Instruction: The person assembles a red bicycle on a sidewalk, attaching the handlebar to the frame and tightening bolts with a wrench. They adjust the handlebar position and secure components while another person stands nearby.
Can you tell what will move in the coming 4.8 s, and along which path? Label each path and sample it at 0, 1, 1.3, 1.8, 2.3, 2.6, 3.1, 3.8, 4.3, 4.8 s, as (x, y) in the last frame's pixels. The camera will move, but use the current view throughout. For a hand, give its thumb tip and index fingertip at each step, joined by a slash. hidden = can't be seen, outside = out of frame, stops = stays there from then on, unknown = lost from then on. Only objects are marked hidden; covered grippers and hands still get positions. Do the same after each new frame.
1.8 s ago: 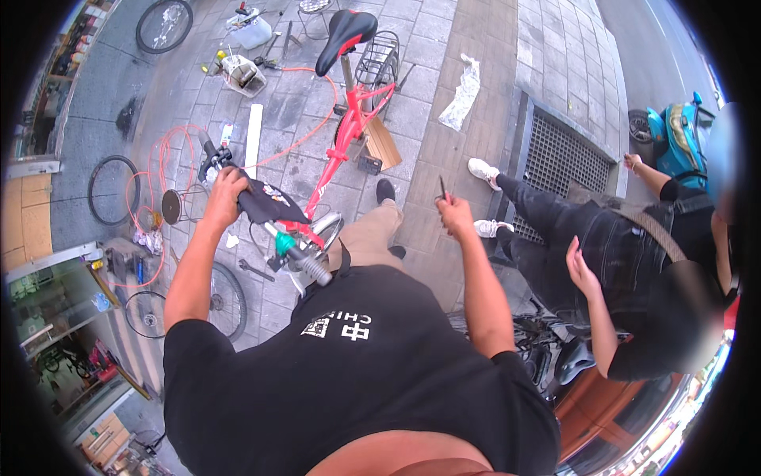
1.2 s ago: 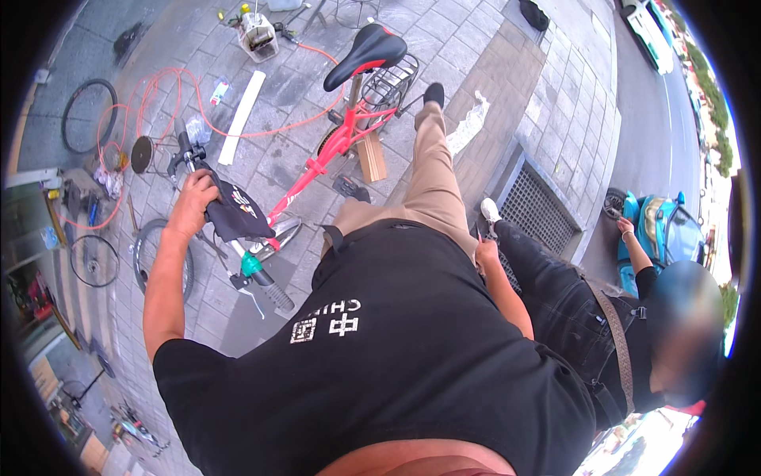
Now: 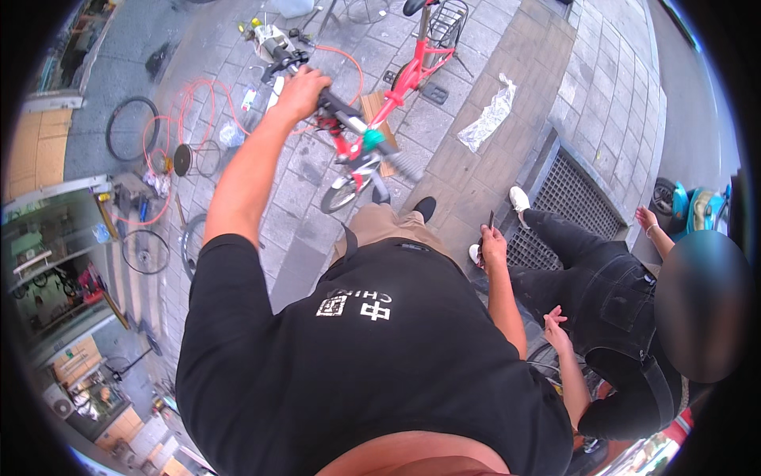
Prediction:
red folding bicycle: (380, 117) (445, 88) (451, 87) (463, 66) (465, 63) (465, 63) (462, 66) (461, 65) (465, 73) (459, 80)
metal wrench: (491, 227) (453, 205) (508, 190) (496, 166) (496, 165) (497, 165) (494, 165) (498, 164) (495, 163) (490, 151)
left hand: (316, 95)/(325, 89) (487, 75)/(495, 76) (485, 76)/(508, 68) (489, 135)/(488, 133) (489, 137)/(491, 133) (489, 136)/(494, 132) (492, 139)/(485, 136) (497, 139)/(491, 140) (496, 135)/(482, 139) (499, 122)/(490, 128)
right hand: (483, 226)/(482, 234) (461, 186)/(452, 189) (504, 175)/(496, 176) (508, 150)/(494, 158) (506, 151)/(494, 158) (506, 150)/(493, 157) (502, 149)/(491, 157) (504, 150)/(493, 158) (503, 144)/(489, 155) (504, 135)/(493, 139)

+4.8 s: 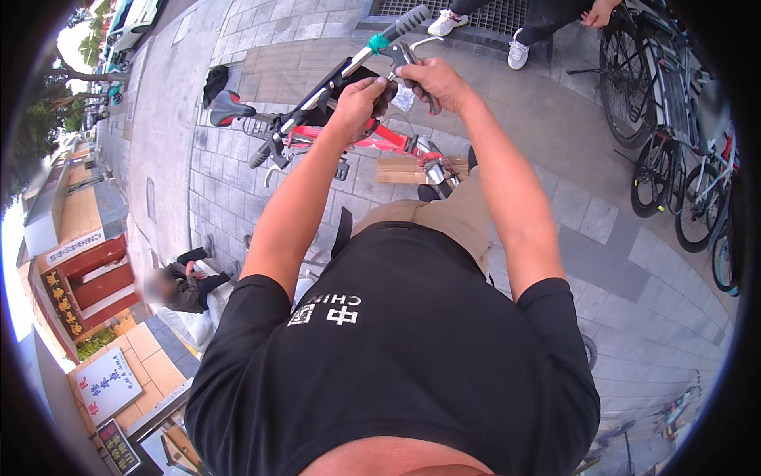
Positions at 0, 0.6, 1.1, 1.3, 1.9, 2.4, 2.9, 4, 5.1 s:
red folding bicycle: (351, 137) (361, 141) (363, 139) (362, 139) (355, 136) (355, 139) (349, 136) (335, 135) (351, 134)
metal wrench: (422, 81) (424, 90) (420, 89) (419, 90) (412, 88) (414, 95) (411, 80) (425, 87) (424, 85)
left hand: (384, 80)/(394, 88) (383, 71)/(389, 85) (383, 73)/(389, 86) (383, 75)/(388, 87) (384, 82)/(383, 86) (388, 83)/(386, 83) (387, 84)/(385, 91) (397, 88)/(391, 86) (389, 81)/(397, 91)
right hand: (396, 70)/(406, 81) (408, 82)/(411, 94) (400, 77)/(405, 89) (396, 80)/(404, 92) (390, 78)/(390, 87) (397, 75)/(400, 89) (387, 72)/(403, 90) (397, 70)/(409, 84) (398, 67)/(408, 87)

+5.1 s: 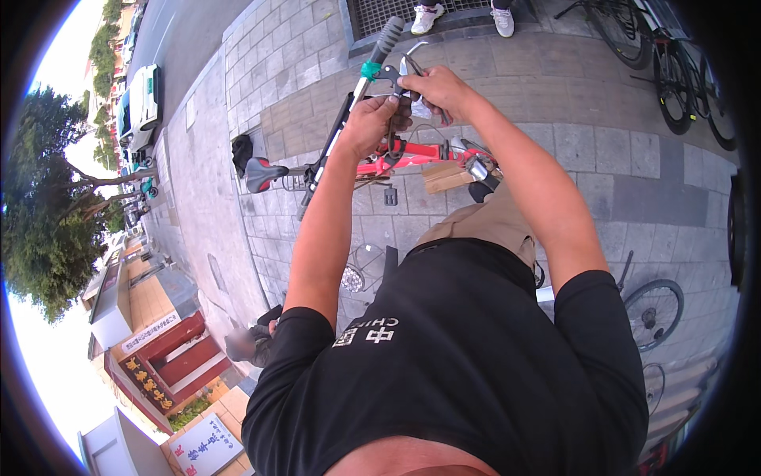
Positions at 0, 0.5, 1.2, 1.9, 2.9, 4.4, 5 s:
red folding bicycle: (380, 161) (377, 165) (369, 170) (358, 178) (364, 173) (362, 167) (360, 166)
metal wrench: (429, 89) (426, 94) (433, 91) (439, 93) (432, 106) (440, 102) (440, 104)
left hand: (395, 98)/(408, 104) (400, 101)/(394, 108) (402, 105)/(402, 102) (406, 94)/(414, 104) (411, 102)/(417, 102) (409, 107)/(405, 102) (405, 101)/(409, 108)
right hand: (397, 82)/(415, 96) (396, 93)/(413, 103) (405, 88)/(416, 99) (414, 88)/(420, 95) (405, 92)/(411, 97) (415, 97)/(420, 105) (417, 98)/(420, 103)

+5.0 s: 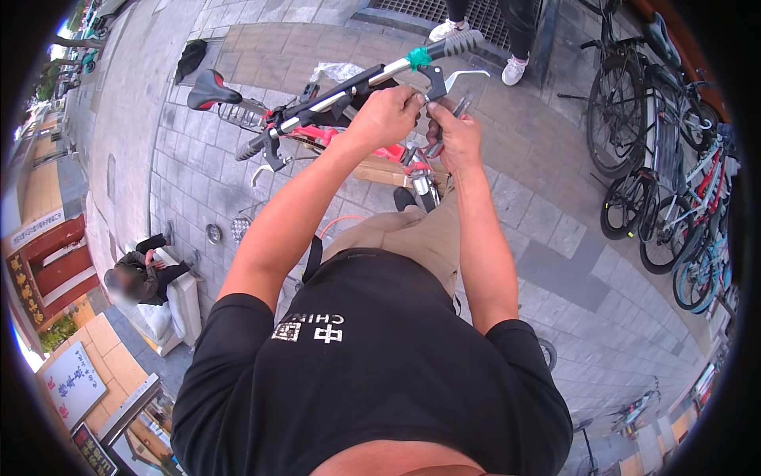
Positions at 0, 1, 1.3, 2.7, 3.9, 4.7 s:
metal wrench: (451, 123) (444, 115) (444, 115) (460, 103) stops
right hand: (432, 105)/(432, 111) (420, 100)/(423, 106) (423, 100)/(424, 104) (442, 84)/(442, 100) stops

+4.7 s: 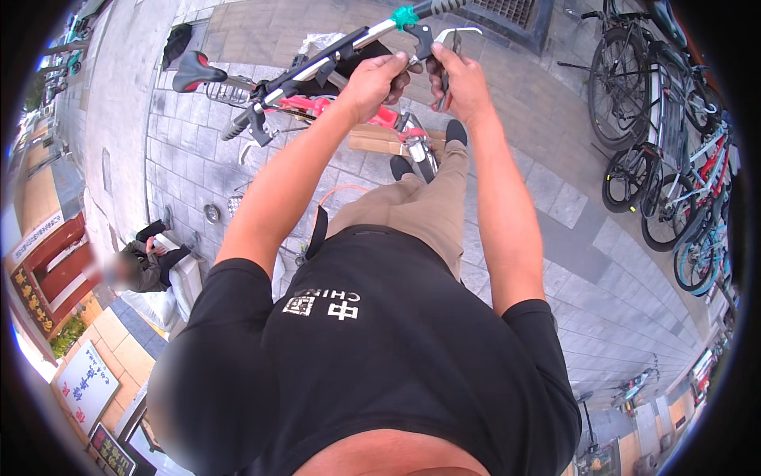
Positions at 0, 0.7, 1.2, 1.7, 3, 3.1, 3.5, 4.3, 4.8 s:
red folding bicycle: (331, 109) (331, 105) (333, 100) (328, 101) (328, 102) (329, 102) (345, 103) (342, 109) (344, 110)
metal wrench: (451, 71) (434, 83) (435, 82) (435, 75) (429, 86) (430, 88) (445, 83) (442, 66) (441, 66)
left hand: (406, 55)/(413, 72) (404, 65)/(405, 75) (402, 65)/(403, 75) (402, 66)/(403, 74) (396, 64)/(395, 76) (396, 63)/(395, 76) (401, 61)/(404, 69) (410, 72)/(399, 74) (413, 68)/(399, 71)
right hand: (430, 49)/(430, 66) (413, 67)/(416, 76) (414, 72)/(416, 76) (416, 69)/(413, 73) (410, 69)/(411, 77) (411, 70)/(410, 77) (428, 64)/(422, 73) (419, 50)/(427, 71) (419, 50)/(426, 71)

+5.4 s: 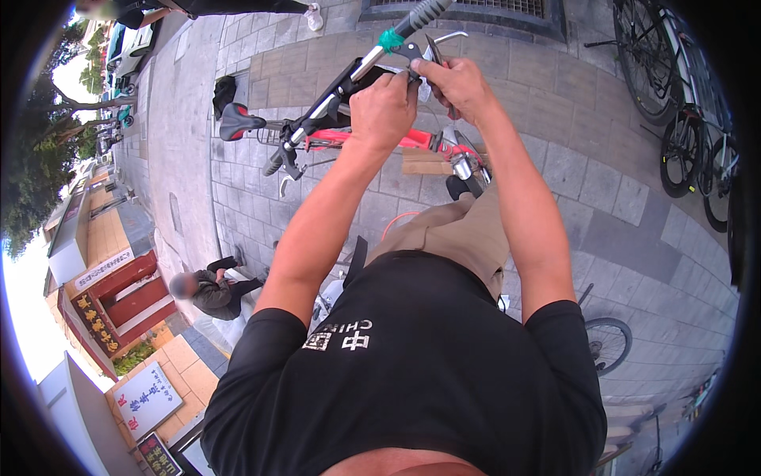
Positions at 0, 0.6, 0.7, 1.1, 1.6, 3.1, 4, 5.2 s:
red folding bicycle: (363, 139) (374, 137) (377, 139) (384, 141) (382, 138) (389, 135) (352, 141) (348, 182)
metal wrench: (442, 74) (440, 72) (439, 71) (438, 74) (458, 52) (442, 25) (511, 96) (372, 240)
left hand: (416, 86)/(408, 83) (415, 86)/(406, 86) (411, 89)/(405, 89) (395, 76)/(408, 87) (400, 78)/(407, 89) (392, 92)/(385, 85) (411, 103)/(405, 92) (369, 237)/(388, 231)
right hand: (416, 64)/(434, 84) (413, 63)/(430, 82) (410, 63)/(430, 84) (412, 60)/(427, 80) (433, 29)/(436, 50) (425, 27)/(430, 23) (505, 104)/(517, 111) (381, 245)/(381, 230)

